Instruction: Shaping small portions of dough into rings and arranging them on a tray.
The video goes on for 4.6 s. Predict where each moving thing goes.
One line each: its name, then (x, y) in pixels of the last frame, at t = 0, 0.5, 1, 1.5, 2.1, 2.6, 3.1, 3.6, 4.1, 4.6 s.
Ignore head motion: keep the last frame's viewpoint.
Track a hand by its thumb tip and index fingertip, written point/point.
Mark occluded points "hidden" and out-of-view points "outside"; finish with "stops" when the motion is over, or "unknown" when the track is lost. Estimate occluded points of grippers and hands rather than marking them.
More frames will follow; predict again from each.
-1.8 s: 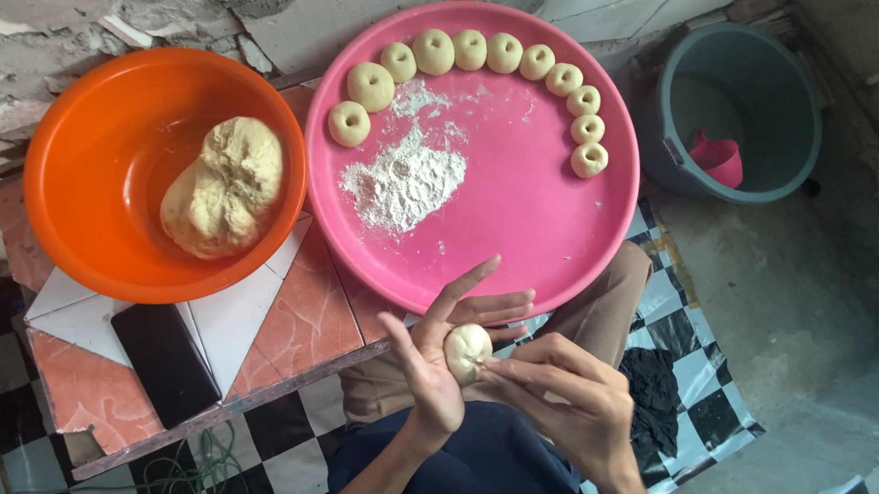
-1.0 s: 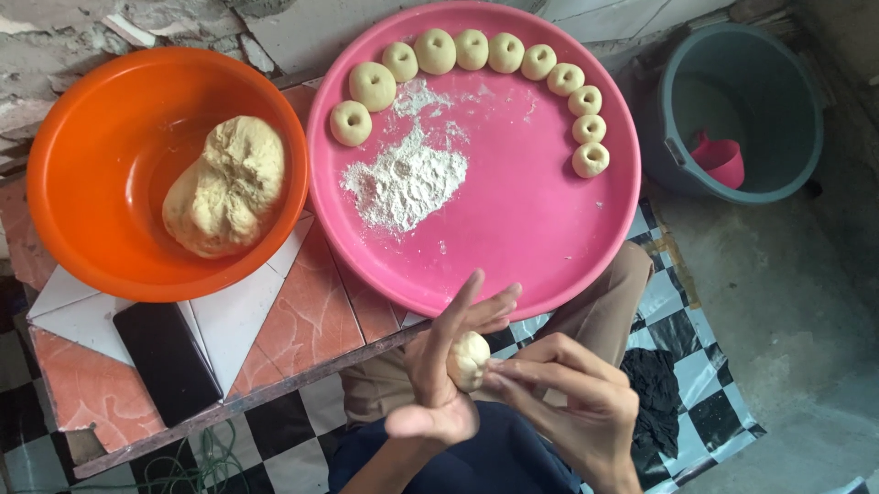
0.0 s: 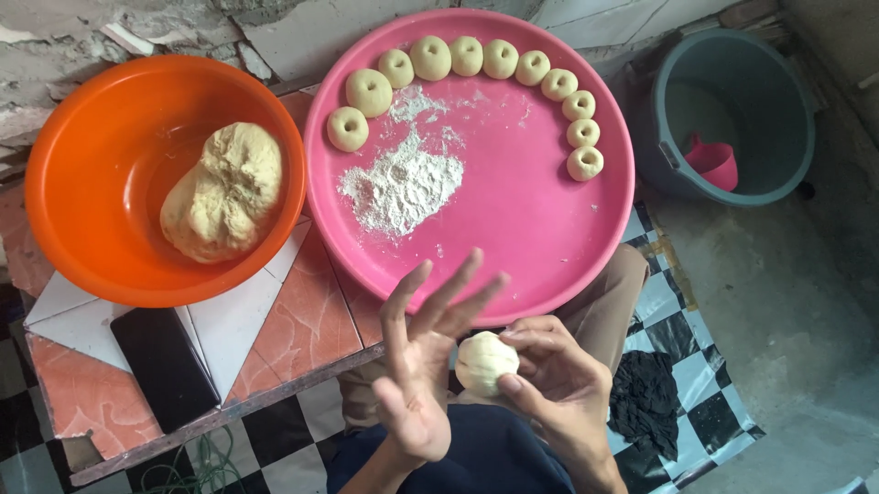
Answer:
small dough ball: (486, 364) (461, 381) (461, 382) (458, 373) (460, 375) (463, 378) (477, 373) (456, 369) (459, 399) (454, 400)
left hand: (381, 381)/(427, 265) (383, 334)/(476, 322) (385, 345)/(481, 314) (364, 376)/(467, 308) (370, 447)/(475, 330) outside/(472, 334) outside/(474, 343) (331, 376)/(400, 285) (366, 343)/(462, 319) (362, 359)/(457, 329)
right hand: (504, 379)/(507, 341) (491, 408)/(498, 387) (484, 399)/(491, 377) (479, 400)/(486, 379) (471, 398)/(479, 380) (467, 415)/(477, 387) (459, 411)/(467, 381) (464, 408)/(483, 350) (499, 435)/(503, 413) (479, 433)/(490, 410)

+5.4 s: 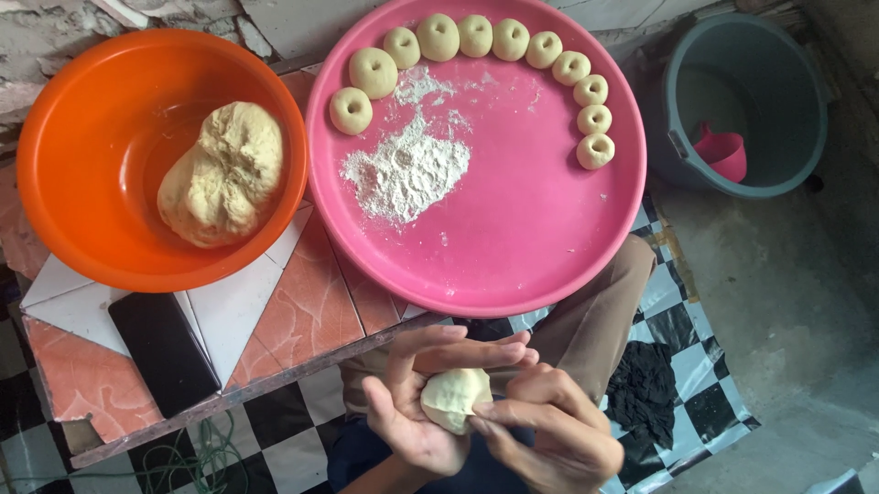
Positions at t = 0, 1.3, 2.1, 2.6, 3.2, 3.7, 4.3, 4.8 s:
small dough ball: (456, 398) (522, 378) (511, 393) (474, 391) (476, 406) (475, 413) (503, 378) (481, 380)
left hand: (360, 386)/(455, 336) (491, 364)/(523, 331) (462, 399)/(529, 330) (397, 345)/(501, 328) (397, 378)/(503, 370) (397, 415)/(501, 369) (395, 386)/(482, 299) (425, 340)/(518, 315)
right hand: (473, 423)/(487, 405) (571, 375)/(546, 339) (528, 440)/(533, 377) (569, 421)/(578, 407) (491, 439)/(502, 412) (489, 436)/(500, 421) (509, 409)/(543, 385) (482, 412)/(520, 382)

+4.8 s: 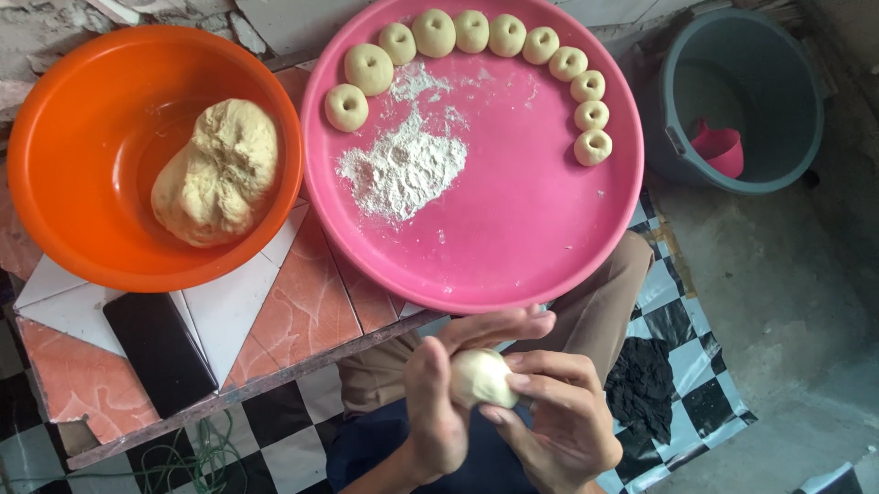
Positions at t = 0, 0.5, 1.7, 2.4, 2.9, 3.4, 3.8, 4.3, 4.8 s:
small dough ball: (481, 380) (460, 374) (462, 354) (468, 363) (465, 360) (465, 324) (462, 357) (491, 375) (478, 364)
left hand: (424, 340)/(518, 315) (390, 324)/(501, 309) (424, 293)/(484, 295) (409, 313)/(486, 283) (397, 305)/(495, 271) (408, 294)/(466, 251) (407, 295)/(466, 254) (470, 310)/(510, 261) (436, 283)/(497, 252)
right hand: (482, 411)/(519, 382) (504, 408)/(500, 380) (503, 365)/(499, 345) (509, 397)/(515, 370) (500, 385)/(493, 363) (476, 392)/(493, 324) (560, 396)/(526, 349) (622, 370)/(463, 252) (605, 479)/(478, 300)

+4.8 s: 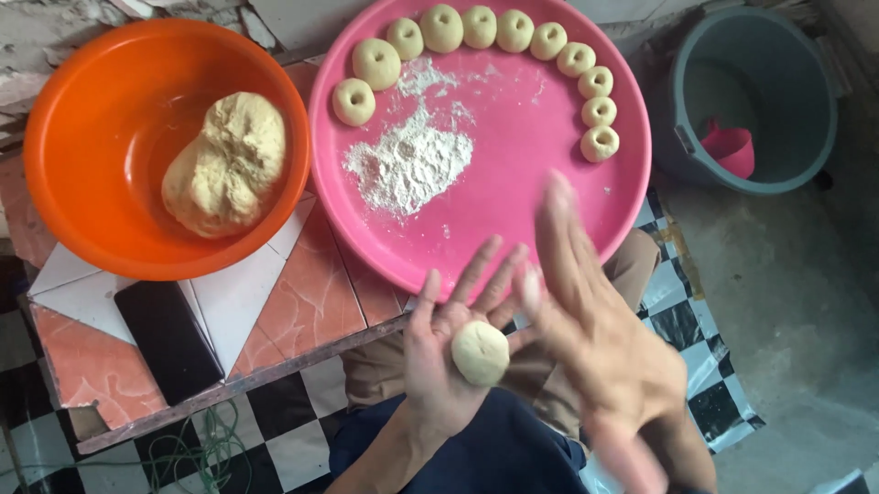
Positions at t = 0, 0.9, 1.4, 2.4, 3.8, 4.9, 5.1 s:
small dough ball: (479, 353) (477, 335) (470, 336) (466, 357) (470, 346) stops
left hand: (437, 273)/(499, 242) (415, 270)/(472, 221) (401, 278)/(465, 223) (397, 294)/(484, 233) (435, 282)/(490, 242) (436, 274)/(497, 240) (439, 274)/(498, 240)
right hand: (600, 459)/(476, 285) (562, 385)/(481, 261) (523, 379)/(435, 284) (485, 372)/(468, 342) (502, 324)/(490, 309) (502, 371)/(485, 344) (500, 372)/(483, 349)

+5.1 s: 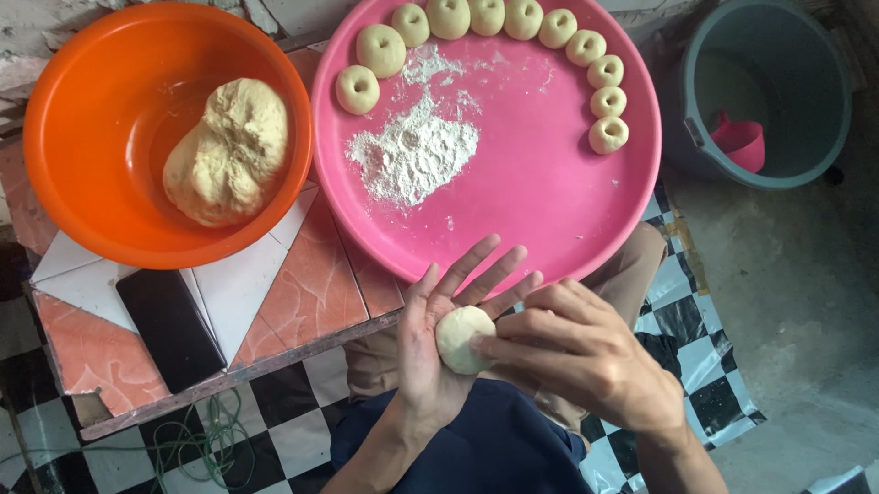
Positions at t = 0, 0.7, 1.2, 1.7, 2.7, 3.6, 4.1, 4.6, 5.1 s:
small dough ball: (466, 340) (468, 325) (471, 328) (489, 346) (489, 324) (505, 267) (482, 265) (481, 291) (506, 311)
left hand: (436, 271)/(497, 237) (423, 273)/(483, 227) (428, 269)/(450, 218) (472, 271)/(517, 273) (444, 272)/(492, 241) (456, 236)/(480, 242) (449, 222)/(482, 217) (441, 235)/(491, 211) (465, 236)/(513, 202)
right hand: (496, 372)/(479, 349) (469, 428)/(434, 293) (573, 341)/(497, 226) (553, 231)/(485, 223) (589, 316)/(572, 259) (552, 284)/(549, 271) (529, 286)/(525, 274) (494, 342)/(500, 305) (590, 314)/(497, 205)

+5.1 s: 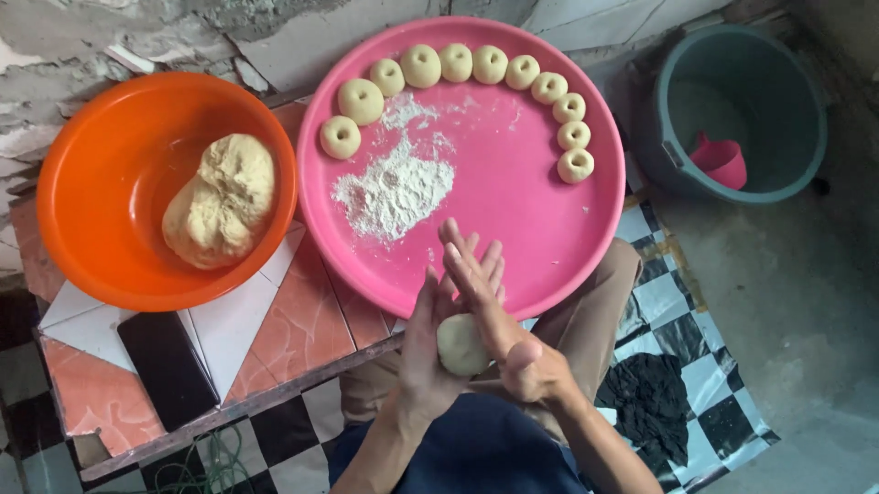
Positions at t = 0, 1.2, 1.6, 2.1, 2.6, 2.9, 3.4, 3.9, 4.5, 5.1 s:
small dough ball: (464, 344) (463, 345) (454, 335) (458, 346) (464, 347) (446, 329) (460, 336) (459, 329) (468, 330) (491, 369)
left hand: (432, 273)/(479, 240) (441, 282)/(472, 264) (423, 278)/(452, 243) (431, 283)/(478, 245) (428, 287)/(471, 240) (378, 301)/(414, 240) (432, 290)/(488, 270) (437, 280)/(485, 265) (454, 281)/(501, 260) (480, 306)/(527, 329)
right hand: (524, 347)/(450, 245) (512, 327)/(468, 277) (513, 322)/(510, 250) (472, 391)/(463, 328) (502, 363)/(475, 258) (451, 382)/(469, 316) (486, 334)/(488, 310) (504, 320)/(482, 273) (579, 357)/(505, 293) (508, 363)/(413, 323)

